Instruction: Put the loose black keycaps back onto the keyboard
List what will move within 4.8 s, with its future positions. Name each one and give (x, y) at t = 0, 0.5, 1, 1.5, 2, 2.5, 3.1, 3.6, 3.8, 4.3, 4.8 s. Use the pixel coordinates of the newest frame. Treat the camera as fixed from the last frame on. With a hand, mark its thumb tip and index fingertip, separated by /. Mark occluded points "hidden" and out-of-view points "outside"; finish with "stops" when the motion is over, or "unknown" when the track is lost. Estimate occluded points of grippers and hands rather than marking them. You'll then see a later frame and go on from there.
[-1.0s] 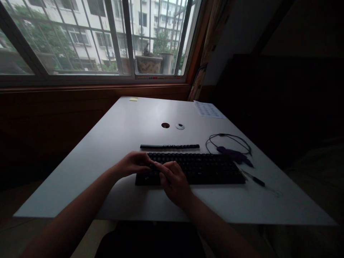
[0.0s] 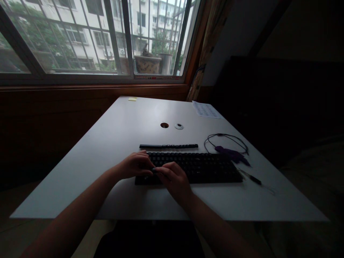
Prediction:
small black keycap: (154, 170) (154, 172) (151, 179) stops
left hand: (153, 175)/(152, 170) (149, 167)/(151, 163) (138, 151)/(139, 147) (138, 151)/(139, 148) (138, 152)/(139, 149) (139, 152)/(139, 149) (139, 153)/(139, 150) stops
right hand: (159, 174)/(156, 169) (158, 176)/(155, 172) (154, 181)/(152, 179) (154, 181)/(151, 180) (154, 181)/(154, 183) (154, 183)/(152, 181) (155, 182)/(151, 180) (155, 182)/(150, 182) (155, 183)/(152, 182) (155, 181)/(151, 180) (154, 185)/(150, 181)

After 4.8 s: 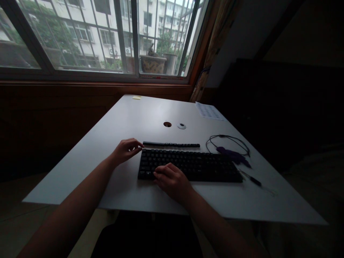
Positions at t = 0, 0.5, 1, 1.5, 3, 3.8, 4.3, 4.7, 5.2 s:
long black spacebar keycap: (153, 143) (153, 143) (153, 143) (153, 143) (153, 143) (153, 143) (153, 144) (153, 144) (164, 155)
left hand: (142, 149)/(143, 148) (141, 148)/(143, 148) (143, 151)/(145, 152) (143, 152)/(144, 154) (144, 152)/(144, 154) (143, 144)/(143, 145) (146, 145)/(145, 141) (145, 145)/(144, 144) (156, 157)/(157, 154)
right hand: (156, 180)/(153, 176) (165, 178)/(160, 175) (161, 194)/(155, 182) (159, 196)/(155, 180) (162, 194)/(157, 181) (167, 196)/(161, 189) (178, 186)/(173, 183) (189, 181)/(185, 178) (196, 173)/(194, 168)

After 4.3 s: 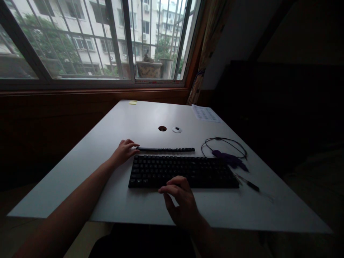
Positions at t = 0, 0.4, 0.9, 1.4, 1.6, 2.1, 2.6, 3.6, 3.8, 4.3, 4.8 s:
long black spacebar keycap: (147, 149) (146, 149) (155, 162) (163, 184) stops
left hand: (139, 151)/(139, 147) (138, 151)/(137, 149) (147, 164)/(148, 161) (152, 183)/(154, 179) (149, 185)/(151, 180) (150, 184)/(152, 182) (151, 185)/(154, 182) (150, 185)/(152, 187) (150, 184)/(151, 186) (151, 182)/(152, 180) (152, 183)/(153, 181)
right hand: (168, 195)/(161, 192) (179, 189)/(174, 186) (188, 180)/(186, 174) (178, 185)/(175, 182) (177, 185)/(174, 182) (178, 184)/(172, 180) (179, 185)/(172, 180) (180, 186)/(171, 182) (179, 186)/(171, 181) stops

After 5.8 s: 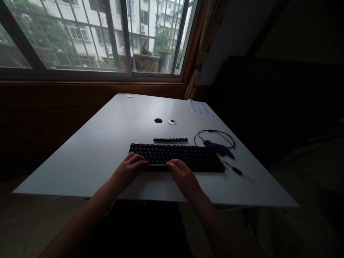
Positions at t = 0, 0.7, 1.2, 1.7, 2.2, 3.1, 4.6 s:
left hand: (146, 167)/(149, 165) (147, 167)/(148, 165) (147, 168)/(147, 167) (146, 167)/(147, 167) (146, 167)/(148, 167) (146, 167)/(147, 166) (137, 158)/(136, 146)
right hand: (171, 168)/(165, 164) (171, 168)/(165, 164) (170, 168)/(164, 165) (170, 168)/(164, 166) (170, 168)/(163, 165) (170, 168)/(164, 165) (166, 177)/(158, 170)

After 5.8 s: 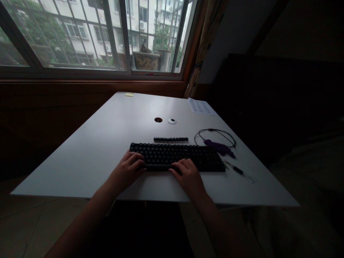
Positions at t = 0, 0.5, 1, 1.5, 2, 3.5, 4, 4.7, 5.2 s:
long black spacebar keycap: (157, 167) (157, 167) (158, 166) (158, 166) (158, 166) (157, 166) (158, 166) (158, 165) (163, 159)
left hand: (145, 168)/(145, 166) (145, 169)/(147, 169) (145, 167)/(147, 169) (144, 167)/(149, 162) (143, 168)/(150, 163) (145, 169)/(145, 168) (146, 166)/(145, 165) (145, 166)/(146, 164) (153, 164)/(154, 160)
right hand: (171, 170)/(172, 167) (171, 167)/(172, 166) (170, 167)/(173, 166) (172, 168)/(169, 160) (171, 170)/(168, 164) (170, 169)/(169, 165) (170, 170)/(169, 166) (171, 168)/(170, 164) (175, 161)/(174, 156)

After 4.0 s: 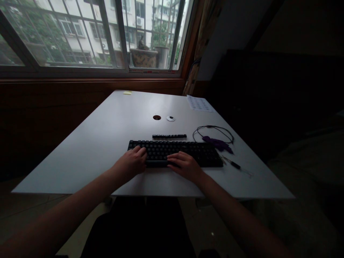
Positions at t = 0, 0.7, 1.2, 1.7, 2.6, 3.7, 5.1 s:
long black spacebar keycap: (156, 163) (157, 162) (162, 156) (157, 143) (154, 155) (156, 164) (156, 163)
left hand: (145, 163)/(144, 162) (144, 163)/(145, 160) (152, 161)/(152, 156) (160, 156)/(154, 153) (144, 158)/(145, 152) (142, 163)/(145, 160) (143, 165)/(149, 163)
right hand: (169, 166)/(167, 163) (170, 164)/(168, 161) (173, 157)/(173, 152) (168, 150)/(169, 145) (167, 159)/(163, 154) (171, 165)/(166, 160) (170, 164)/(164, 161)

